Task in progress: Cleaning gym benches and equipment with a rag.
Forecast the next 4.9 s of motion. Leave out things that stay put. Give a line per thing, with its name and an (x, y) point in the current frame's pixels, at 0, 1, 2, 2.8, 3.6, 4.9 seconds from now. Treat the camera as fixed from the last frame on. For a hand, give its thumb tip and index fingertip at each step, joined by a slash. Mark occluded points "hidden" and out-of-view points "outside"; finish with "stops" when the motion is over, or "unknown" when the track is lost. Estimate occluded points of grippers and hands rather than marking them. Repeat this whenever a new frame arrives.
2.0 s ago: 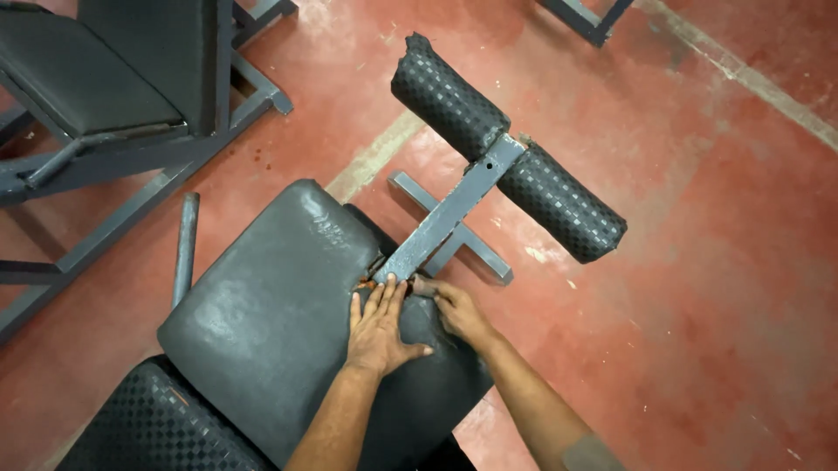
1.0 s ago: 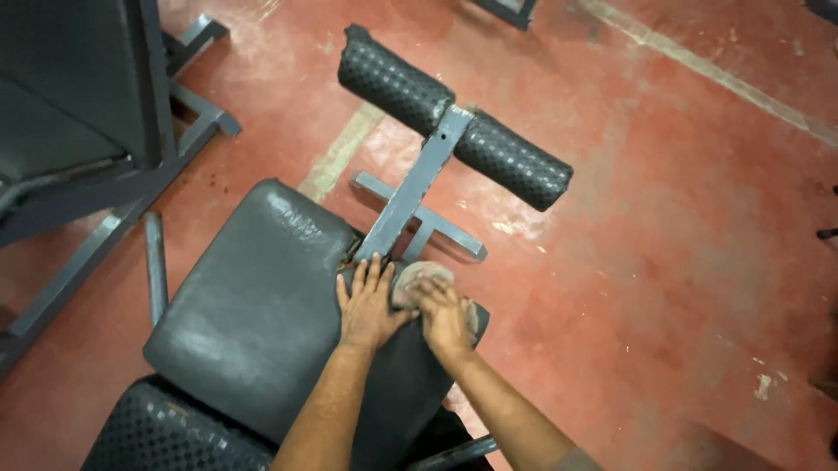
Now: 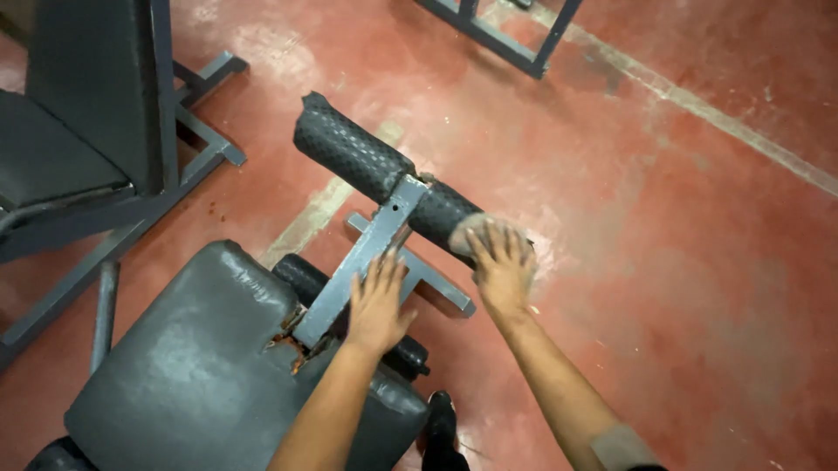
grey-brown rag: (477, 235) (483, 218) (491, 222) (534, 267) (537, 267) (521, 219)
left hand: (414, 314)/(398, 258) (433, 272)/(417, 217) (431, 272)/(411, 216) (509, 256)/(491, 226) (512, 271)/(488, 231) (533, 239)/(485, 227)
right hand: (479, 272)/(469, 235) (483, 248)/(472, 217) (485, 243)/(489, 210) (523, 301)/(514, 273) (528, 301)/(520, 277) (520, 249)/(499, 217)

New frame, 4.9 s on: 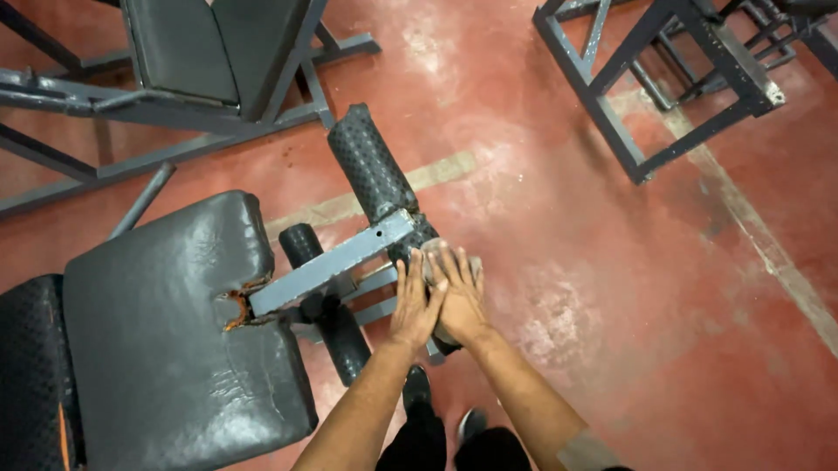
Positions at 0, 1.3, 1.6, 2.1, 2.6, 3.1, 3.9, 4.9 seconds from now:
grey-brown rag: (448, 266) (463, 238) (466, 238) (463, 240) (483, 263) (493, 280) (468, 236) (496, 237)
left hand: (445, 287)/(419, 255) (474, 250)/(438, 242) (466, 251)/(428, 245) (459, 257)/(419, 250) (456, 260)/(420, 249) (471, 250)/(434, 234) (459, 247)/(423, 234) (458, 197)/(421, 175)
right hand: (433, 289)/(431, 253) (468, 252)/(460, 225) (475, 258)/(460, 234) (463, 250)/(449, 227) (490, 288)/(476, 256) (491, 265)/(474, 272) (464, 226)/(459, 207) (503, 232)/(489, 220)

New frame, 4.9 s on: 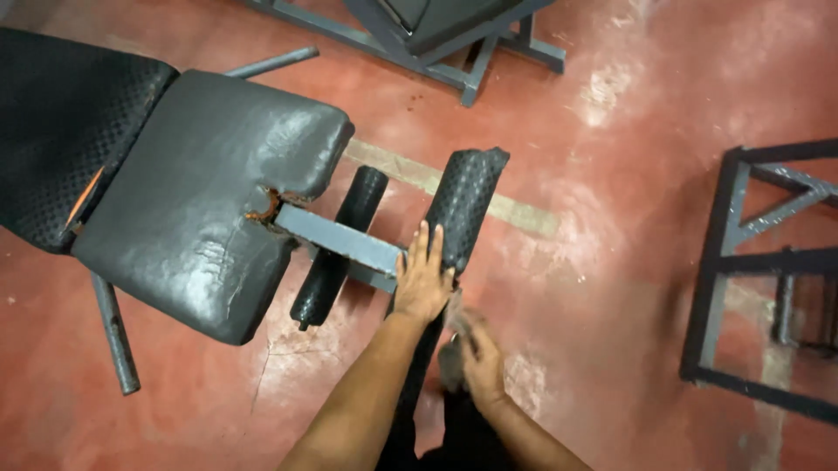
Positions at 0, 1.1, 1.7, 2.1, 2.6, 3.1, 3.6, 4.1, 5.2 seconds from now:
grey-brown rag: (453, 335) (468, 178) (480, 178) (465, 197) (461, 215) (480, 203) (479, 223) (469, 224) (462, 201)
left hand: (451, 273)/(435, 227) (457, 279)/(434, 229) (460, 282)/(436, 228) (462, 286)/(430, 231) (461, 283)/(430, 233) (477, 295)/(434, 227) (469, 282)/(433, 225) (466, 280)/(427, 217) (462, 264)/(419, 214)
right hand: (463, 337)/(462, 315) (457, 195)/(456, 169) (471, 183)/(476, 157) (453, 218)/(451, 191) (454, 245)/(444, 223) (477, 204)/(488, 179) (471, 234)/(488, 202) (456, 248)/(457, 219) (445, 226)/(453, 193)

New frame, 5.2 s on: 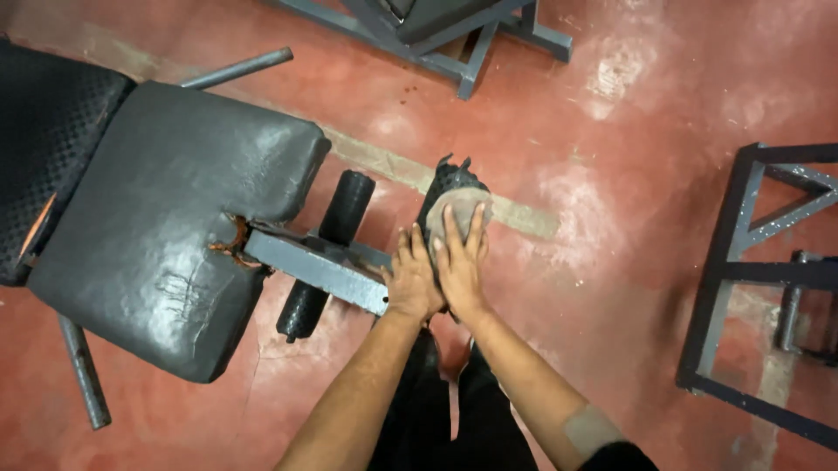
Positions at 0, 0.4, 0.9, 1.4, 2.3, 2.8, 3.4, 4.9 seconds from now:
grey-brown rag: (457, 218) (456, 208) (460, 209) (462, 210) (451, 225) (452, 239) (458, 221) (477, 226)
left hand: (452, 284)/(411, 227) (454, 288)/(408, 220) (455, 285)/(410, 223) (451, 277)/(412, 219) (449, 290)/(415, 220) (442, 277)/(412, 225) (449, 294)/(415, 224) (476, 286)/(436, 230)
right hand: (437, 243)/(448, 210) (436, 225)/(449, 192) (448, 226)/(457, 196) (454, 224)/(465, 196) (438, 249)/(442, 217) (441, 262)/(451, 228) (446, 233)/(455, 203) (490, 209)/(488, 192)

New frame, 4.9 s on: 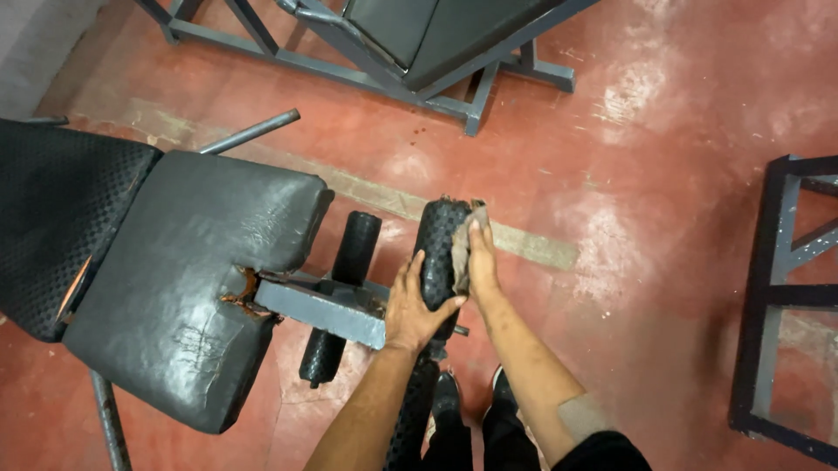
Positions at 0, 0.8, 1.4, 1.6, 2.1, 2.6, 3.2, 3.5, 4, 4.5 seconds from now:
grey-brown rag: (467, 243) (457, 239) (436, 228) (430, 233) (334, 255) (301, 304) (275, 292) (308, 307) (334, 318) (331, 332)
left hand: (462, 302)/(416, 250) (451, 308)/(412, 256) (447, 314)/(391, 267) (436, 317)/(386, 274) (381, 329)/(344, 321) (392, 344)/(351, 334) (394, 347)/(358, 337) (392, 345)/(348, 341) (382, 340)/(336, 345) (374, 351)/(329, 349)
right hand: (475, 225)/(476, 208) (451, 213)/(458, 196) (425, 239)/(418, 215) (428, 246)/(418, 218) (343, 263)/(317, 256) (317, 318)/(292, 308) (286, 311)/(260, 301) (330, 327)/(308, 325) (351, 335)/(328, 333) (352, 336)/(328, 337)

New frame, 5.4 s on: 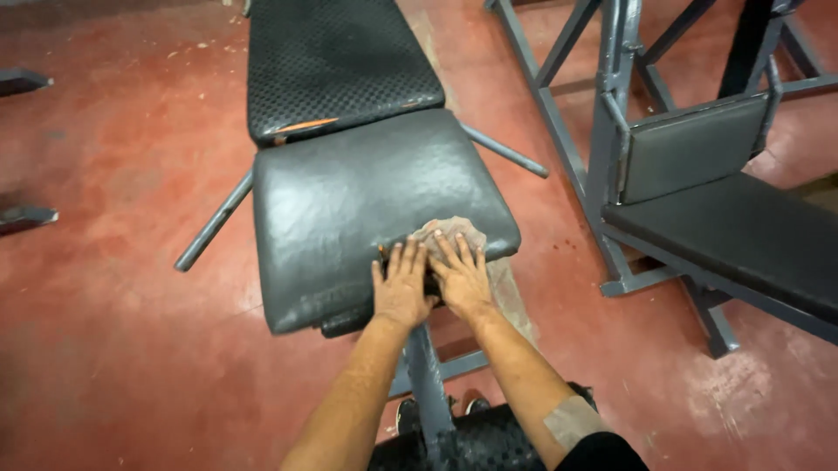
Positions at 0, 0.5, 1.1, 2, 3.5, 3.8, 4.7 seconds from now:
grey-brown rag: (448, 241) (478, 240) (477, 230) (417, 301) (511, 377) (534, 349) (551, 236)
left hand: (430, 299)/(419, 242) (449, 300)/(419, 249) (462, 287)/(423, 245) (445, 344)/(422, 311) (530, 412)/(479, 365) (557, 377)/(498, 335) (545, 252)/(512, 221)
right hand: (435, 277)/(425, 253) (467, 252)/(462, 224) (473, 241)/(464, 218) (433, 315)/(418, 304) (526, 400)/(507, 392) (546, 371)/(528, 363) (567, 240)/(556, 225)

